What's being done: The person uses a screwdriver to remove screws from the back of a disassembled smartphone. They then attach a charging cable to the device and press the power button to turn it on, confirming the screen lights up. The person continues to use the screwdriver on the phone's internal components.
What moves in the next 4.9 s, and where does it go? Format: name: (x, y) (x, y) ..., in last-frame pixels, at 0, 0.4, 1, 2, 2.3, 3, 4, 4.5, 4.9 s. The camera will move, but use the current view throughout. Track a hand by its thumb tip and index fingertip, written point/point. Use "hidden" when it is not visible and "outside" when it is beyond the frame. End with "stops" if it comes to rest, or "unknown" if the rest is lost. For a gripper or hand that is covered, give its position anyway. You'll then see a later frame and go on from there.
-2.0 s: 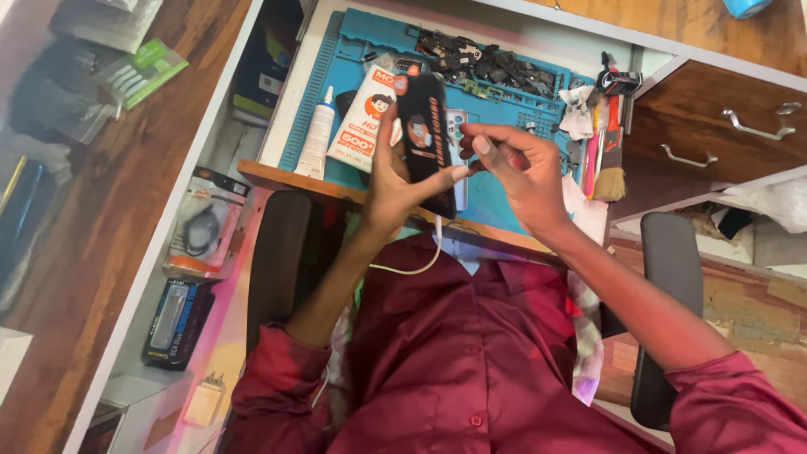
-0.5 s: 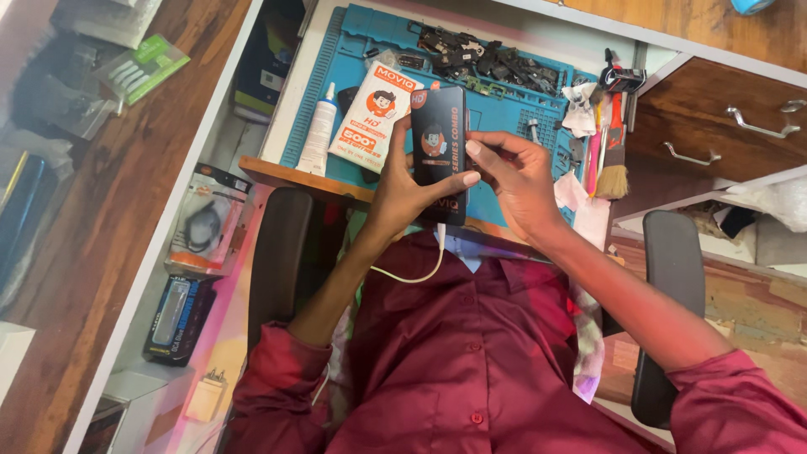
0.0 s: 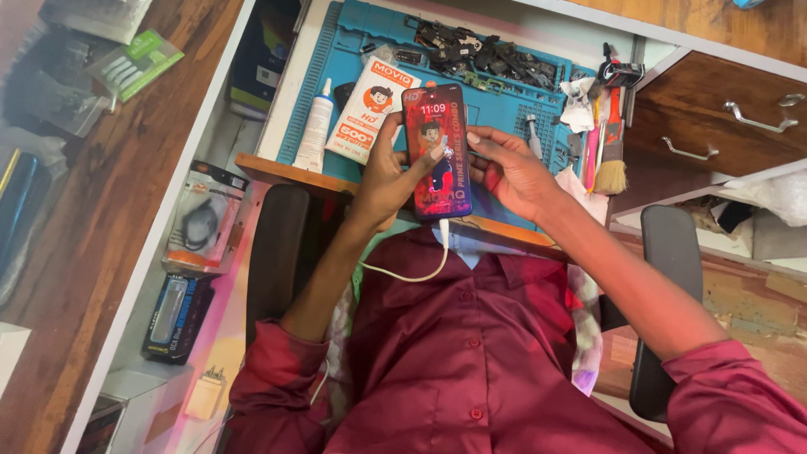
disassembled black smartphone: (436, 153) (438, 150) (438, 150) (419, 135) (417, 138) (423, 123) (440, 114) (423, 123) (364, 119)
left hand: (439, 153)/(420, 115) (441, 153)/(425, 114) (440, 153)/(422, 115) (421, 138)/(392, 97) (402, 125)/(388, 93) (425, 144)/(401, 123) (435, 152)/(417, 141) (456, 165)/(397, 101) (386, 145)/(370, 94)
right hand: (477, 140)/(465, 133) (480, 139)/(468, 131) (480, 140)/(468, 132) (458, 168)/(450, 141) (451, 192)/(436, 189) (455, 176)/(442, 176) (458, 164)/(440, 155) (442, 184)/(450, 167) (469, 148)/(464, 125)

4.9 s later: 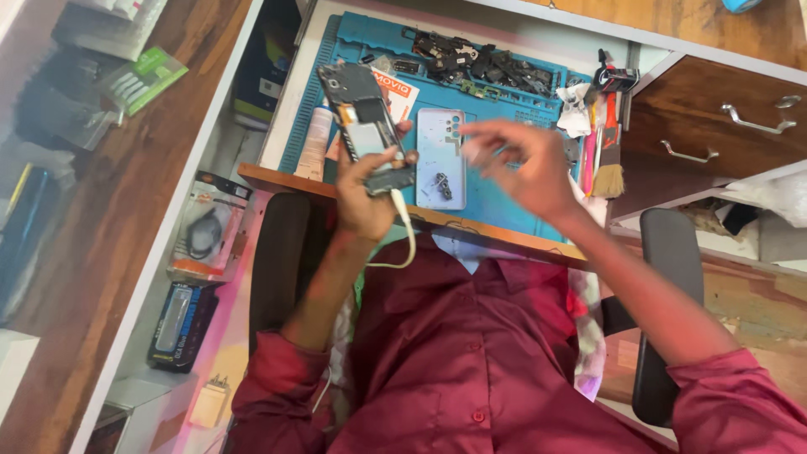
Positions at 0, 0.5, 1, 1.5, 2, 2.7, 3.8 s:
disassembled black smartphone: (366, 127) (372, 126) (370, 126) (377, 127) (390, 132) (404, 134) (409, 140)
silver precision screwdriver: (532, 145) (533, 141) (486, 130) (473, 140) (492, 128) (474, 144) (479, 144)
left hand: (387, 152)/(372, 103) (397, 179)/(382, 84) (400, 176)/(376, 93) (405, 178)/(388, 103) (413, 188)/(397, 93) (415, 198)/(417, 98) (430, 184)/(422, 131)
right hand: (469, 155)/(464, 132) (519, 159)/(544, 130) (481, 140)/(498, 94) (471, 150)/(485, 99) (489, 141)/(505, 87) (470, 159)/(497, 96) (469, 162)/(504, 89)

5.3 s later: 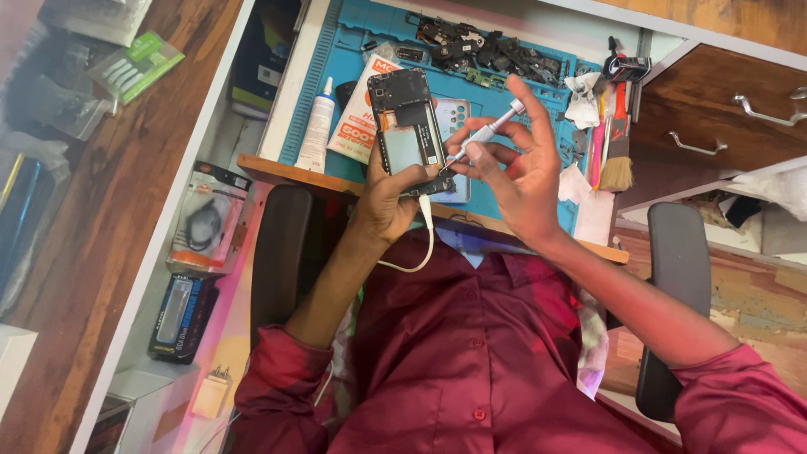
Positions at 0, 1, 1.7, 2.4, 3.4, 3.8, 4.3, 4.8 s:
silver precision screwdriver: (485, 131) (529, 111) (538, 105) (525, 112) (486, 128) (482, 133) stops
left hand: (429, 173)/(421, 118) (439, 168)/(416, 108) (431, 164)/(409, 102) (435, 165)/(414, 115) (430, 159)/(394, 97) (434, 158)/(393, 95) (433, 159)/(393, 97) (438, 165)/(395, 98)
right hand: (472, 150)/(515, 79) (517, 110)/(519, 104) (532, 111)/(552, 65) (517, 118)/(531, 69) (486, 130)/(495, 86) (485, 132)/(491, 91) stops

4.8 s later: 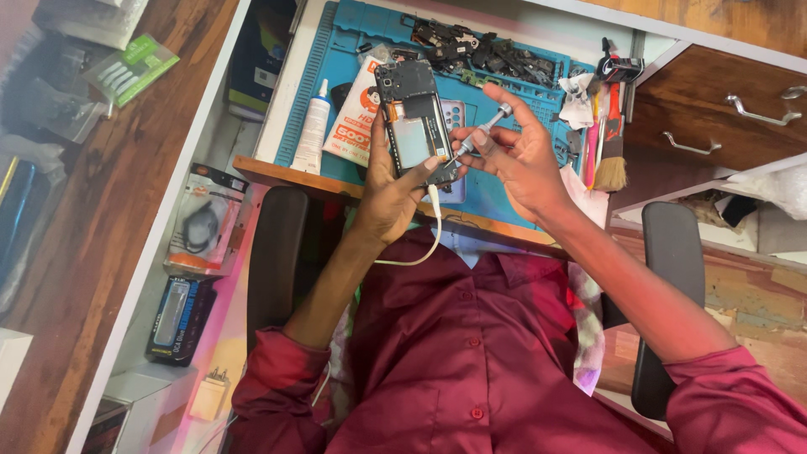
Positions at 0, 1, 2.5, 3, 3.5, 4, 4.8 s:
disassembled black smartphone: (415, 124) (506, 130) (507, 143) (511, 138) (517, 134) (513, 135) (500, 120)
silver precision screwdriver: (478, 132) (560, 151) (553, 150) (541, 175) (555, 185) (580, 186) (595, 222)
white charging cable: (422, 260) (422, 260) (422, 260) (422, 260) (422, 260) (422, 260) (516, 282)
left hand: (435, 164)/(392, 98) (520, 147)/(489, 105) (500, 175)/(509, 159) (503, 188)/(502, 155) (511, 167)/(498, 135) (502, 156)/(483, 115) (495, 147)/(465, 106)
right hand: (478, 135)/(487, 88) (560, 135)/(554, 118) (536, 146)/(547, 121) (535, 166)/(540, 145) (531, 164)/(529, 154) (544, 190)/(554, 186) (562, 212)/(563, 235)

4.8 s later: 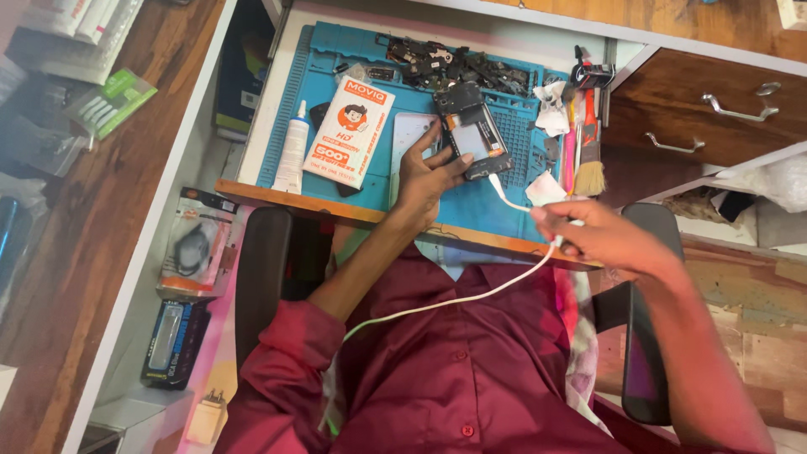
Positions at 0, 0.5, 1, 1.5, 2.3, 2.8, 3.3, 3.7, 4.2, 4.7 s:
disassembled black smartphone: (473, 131) (472, 140) (472, 148) (475, 159) (468, 157) (464, 164) (456, 160) stops
silver precision screwdriver: (570, 227) (581, 211) (577, 220) (568, 215) (520, 142) (512, 145) (532, 144) (533, 143) (507, 150) (517, 136)
white charging cable: (485, 294) (491, 294) (492, 306) (493, 311) (481, 307) stops
light blue phone back cover: (409, 146) (409, 146) (409, 146) (409, 146) (408, 124) (385, 135) stops
left hand: (469, 158)/(440, 119) (481, 174)/(431, 105) (486, 186)/(421, 99) (479, 192)/(436, 124) (417, 150)/(423, 107) (440, 150)/(447, 126) (480, 200)/(490, 172) (478, 201)/(490, 172) (487, 179)/(481, 170) (482, 176)/(480, 169)
right hand: (537, 219)/(541, 242) (542, 223)/(561, 223) (551, 238)/(555, 233) (533, 234)/(541, 217) (474, 201)/(498, 152) (473, 179)/(485, 141) (528, 144)/(541, 110) (530, 135)/(543, 111) (508, 143)/(515, 123) (516, 131)/(529, 104)

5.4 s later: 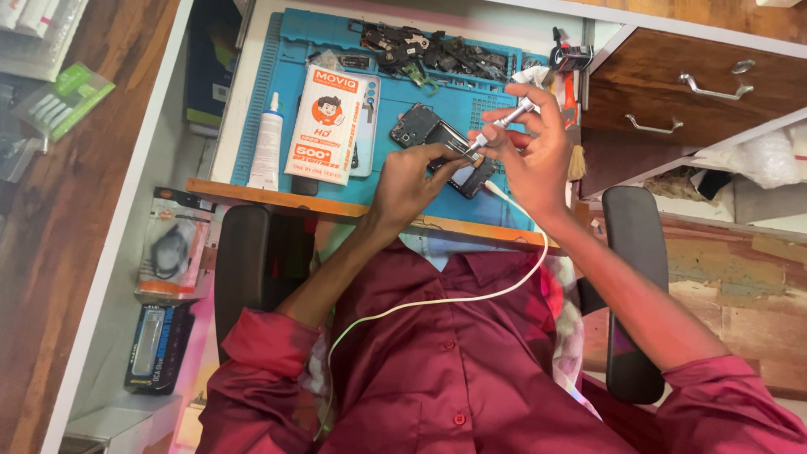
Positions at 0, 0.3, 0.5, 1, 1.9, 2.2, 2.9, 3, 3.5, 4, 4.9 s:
silver precision screwdriver: (498, 125) (525, 113) (528, 121) (517, 130) (515, 132) (516, 131) (513, 131) (509, 133) (503, 144) stops
left hand: (465, 164)/(463, 156) (476, 188)/(468, 134) (474, 195)/(478, 179) (472, 197)/(476, 183) (474, 198)/(477, 180) (473, 198)/(478, 180) (474, 197)/(479, 175) (474, 197)/(478, 176) (475, 195)/(484, 173) (475, 196)/(485, 172) (447, 156)/(447, 137)
right hand: (488, 128)/(511, 88) (509, 116)/(541, 71) (513, 119)/(534, 81) (507, 123)/(527, 85) (504, 129)/(525, 92) (505, 129)/(524, 91) (502, 129)/(519, 94) (501, 135)/(509, 97) (498, 158)/(491, 122) (498, 153)/(490, 114) (500, 151)/(498, 111)

